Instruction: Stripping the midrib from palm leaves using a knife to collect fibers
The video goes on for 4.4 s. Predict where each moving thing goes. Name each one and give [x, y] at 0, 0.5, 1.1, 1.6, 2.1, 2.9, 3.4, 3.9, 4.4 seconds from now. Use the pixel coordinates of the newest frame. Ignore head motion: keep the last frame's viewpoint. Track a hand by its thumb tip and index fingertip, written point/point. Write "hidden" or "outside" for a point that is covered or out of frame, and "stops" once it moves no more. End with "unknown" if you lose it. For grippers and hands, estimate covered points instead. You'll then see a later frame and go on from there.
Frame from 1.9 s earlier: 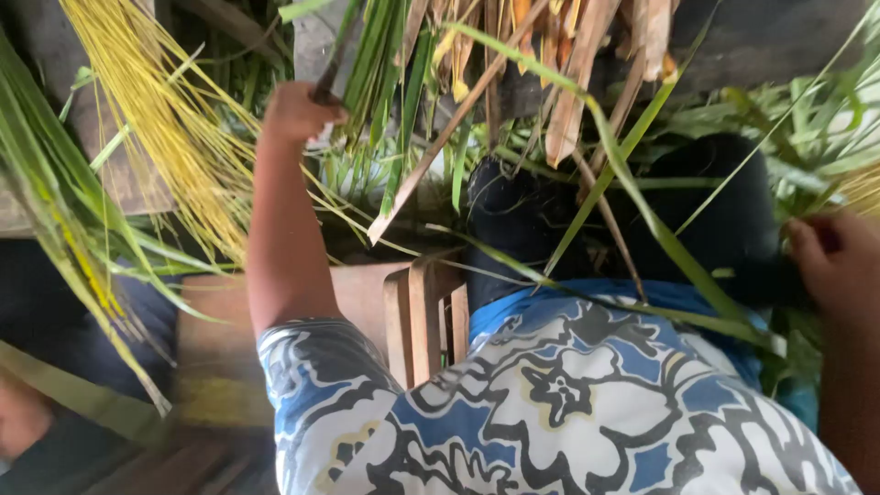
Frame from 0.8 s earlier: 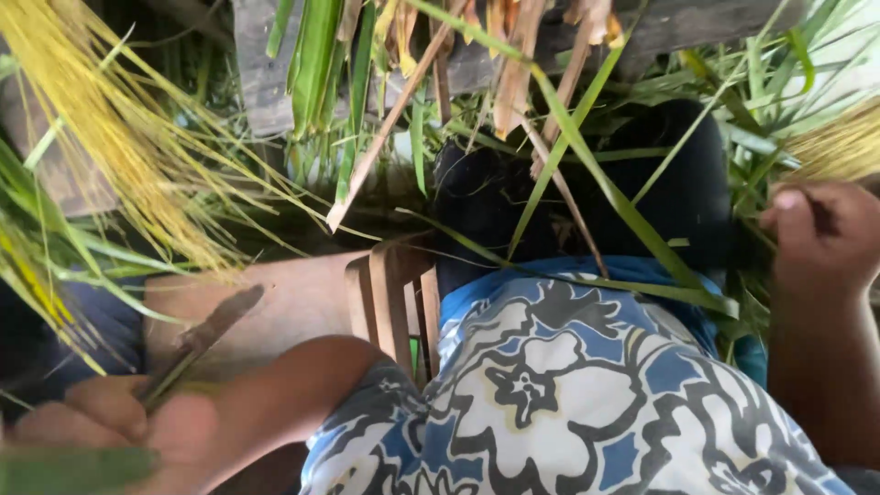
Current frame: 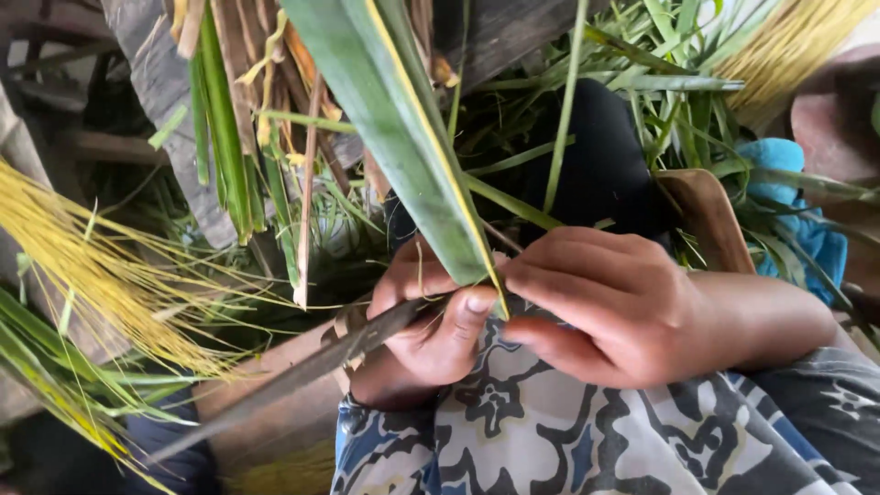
knife: [355, 344] [391, 192] [455, 227] [489, 248] [497, 252] [468, 225] [416, 242] [452, 219] [449, 224]
green palm leaf with yellow midrib: [364, 76] [463, 20] [298, 98] [177, 319] [180, 284] [302, 133] [357, 163] [348, 149] [362, 145]
left hand: [479, 297]/[471, 279] [374, 220]/[437, 202] [437, 250]/[449, 223] [466, 272]/[491, 227] [471, 283]/[492, 266] [459, 255]/[452, 213] [422, 247]/[411, 211] [460, 238]/[440, 197] [454, 244]/[438, 200]
right hand: [511, 328]/[507, 274] [532, 186]/[521, 172] [497, 173]/[492, 188] [468, 236]/[472, 241] [496, 240]/[509, 252] [486, 235]/[491, 262] [538, 254]/[539, 272] [473, 238]/[467, 215] [501, 250]/[495, 228]

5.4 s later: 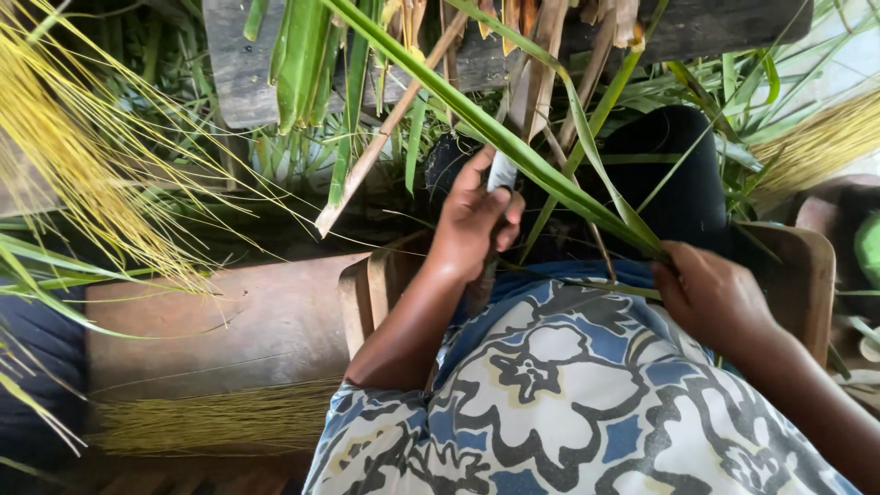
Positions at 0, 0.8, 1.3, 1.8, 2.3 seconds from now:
knife: [503, 170] [553, 149] [609, 165] [549, 129] [503, 105]
green palm leaf with yellow midrib: [447, 94] [394, 48] [477, 14] [492, 37] [467, 54]
left hand: [506, 192]/[500, 148] [566, 166]/[562, 134] [608, 188]/[604, 127] [553, 143]/[545, 97] [507, 126]/[495, 76]
right hand: [655, 273]/[660, 248] [722, 235]/[761, 132] [654, 186]/[657, 150] [670, 196]/[674, 168] [682, 217]/[681, 183]

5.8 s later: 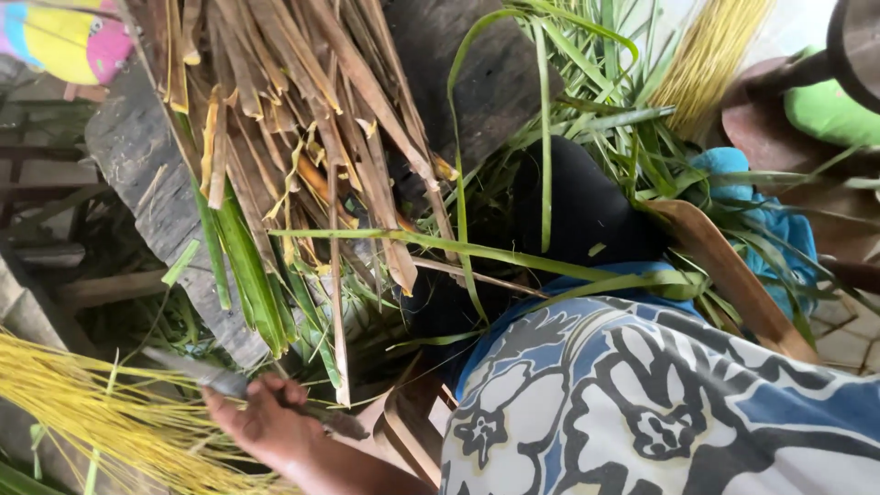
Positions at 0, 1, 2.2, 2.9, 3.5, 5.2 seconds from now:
knife: [245, 385] [298, 341] [393, 305] [423, 298] [380, 288] [295, 318]
green palm leaf with yellow midrib: hidden hidden [165, 355] [274, 267] [300, 256] [376, 248]
left hand: [251, 384]/[204, 376] [313, 347]/[274, 323] [391, 332]/[358, 283] [420, 313]/[405, 263] [380, 305]/[361, 263] [300, 332]/[268, 299]

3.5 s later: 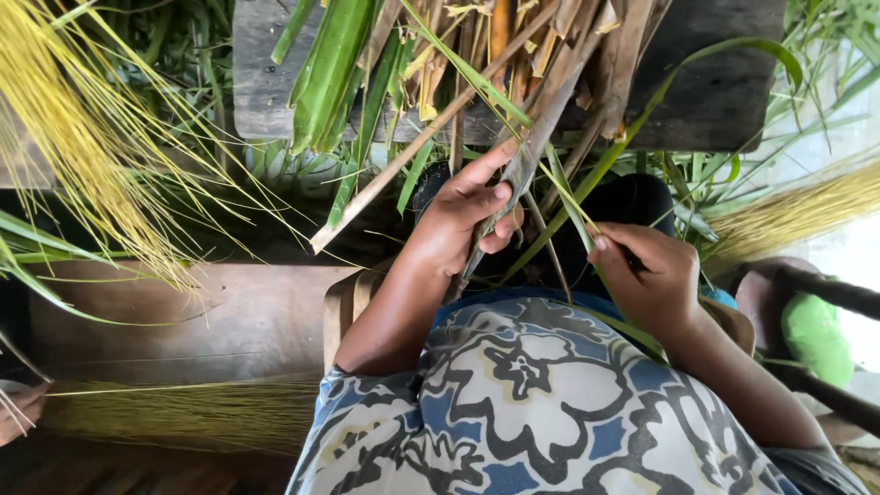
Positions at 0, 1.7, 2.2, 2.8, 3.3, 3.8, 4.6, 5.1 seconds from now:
knife: [516, 176] [417, 131] [388, 120] [332, 117] [585, 221] [591, 247] [552, 196] [502, 157]
green palm leaf with yellow midrib: [474, 80] [491, 140] [626, 81] [751, 25] [535, 40] [478, 62] [518, 86] [485, 81]
left hand: [506, 190]/[516, 139] [416, 149]/[402, 90] [387, 132]/[366, 75] [331, 125]/[312, 74] [557, 242]/[596, 172] [563, 258]/[609, 215] [532, 212]/[560, 162] [492, 176]/[505, 118]
right hand: [596, 238]/[590, 227] [745, 321]/[736, 329] unknown

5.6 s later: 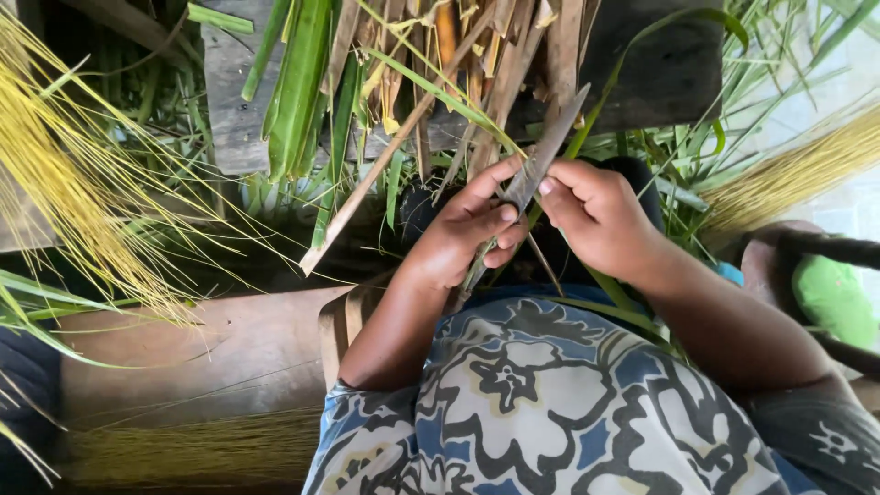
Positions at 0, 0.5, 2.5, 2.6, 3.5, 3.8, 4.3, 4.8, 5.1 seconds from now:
knife: [521, 190] [500, 185] [324, 140] [363, 139] [536, 206] [535, 193] [486, 171] [429, 162] [390, 157]
green palm leaf with yellow midrib: [426, 62] [437, 79] outside [675, 19] [375, 36] [430, 55] [457, 97] [533, 154] [583, 155]
left hand: [512, 211]/[527, 155] [490, 209]/[499, 150] [333, 145]/[308, 96] [376, 165]/[359, 112] [528, 225]/[546, 165] [525, 216]/[541, 155] [477, 198]/[484, 136] [424, 187]/[424, 123] [392, 182]/[372, 122]
right hand: [543, 184]/[533, 202] [547, 216]/[529, 209] [801, 261]/[792, 269] [771, 257]/[765, 258] [596, 216]/[581, 198] [622, 231]/[608, 204] [682, 280]/[662, 259] [758, 293]/[737, 276] [801, 263]/[788, 244]

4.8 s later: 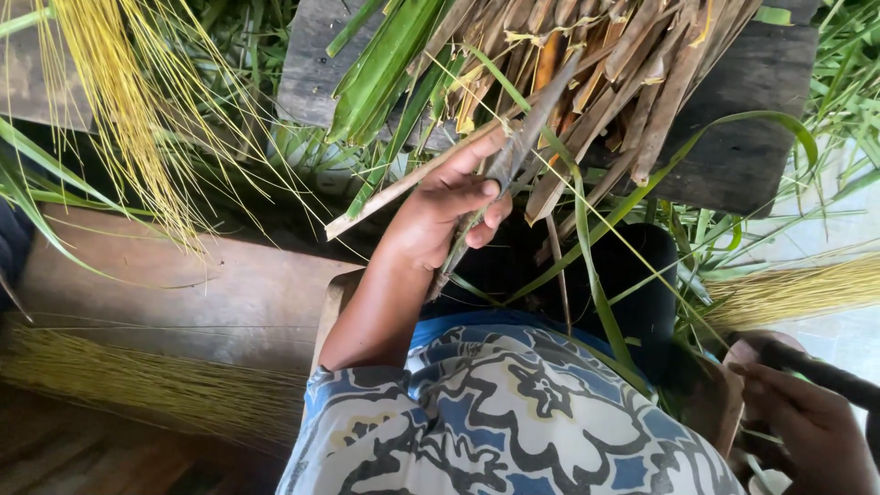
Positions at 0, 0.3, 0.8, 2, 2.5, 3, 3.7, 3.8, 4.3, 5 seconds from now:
knife: [503, 169] [467, 152] [425, 151] [702, 300] [630, 219] [606, 223] [579, 246] [581, 249] [576, 260] [550, 231]
green palm leaf with yellow midrib: [577, 195] [621, 212] hidden [741, 337] [713, 311] [676, 276] [616, 288] [616, 288] [616, 284] [599, 262]
left hand: [494, 191]/[508, 132] [461, 176]/[461, 114] [424, 161]/[418, 108] [686, 309]/[728, 265] [614, 236]/[643, 184] [594, 239]/[618, 197] [569, 259]/[590, 225] [569, 263]/[591, 229] [560, 271]/[586, 240] [538, 243]/[558, 208]
right hand: [752, 389]/[736, 367] [798, 374]/[790, 352] outside [709, 305]/[734, 318] [704, 321]/[721, 322] [665, 289]/[664, 264] [603, 253]/[588, 256] [602, 252]/[589, 257] [604, 249]/[591, 259] [608, 268]/[590, 266]

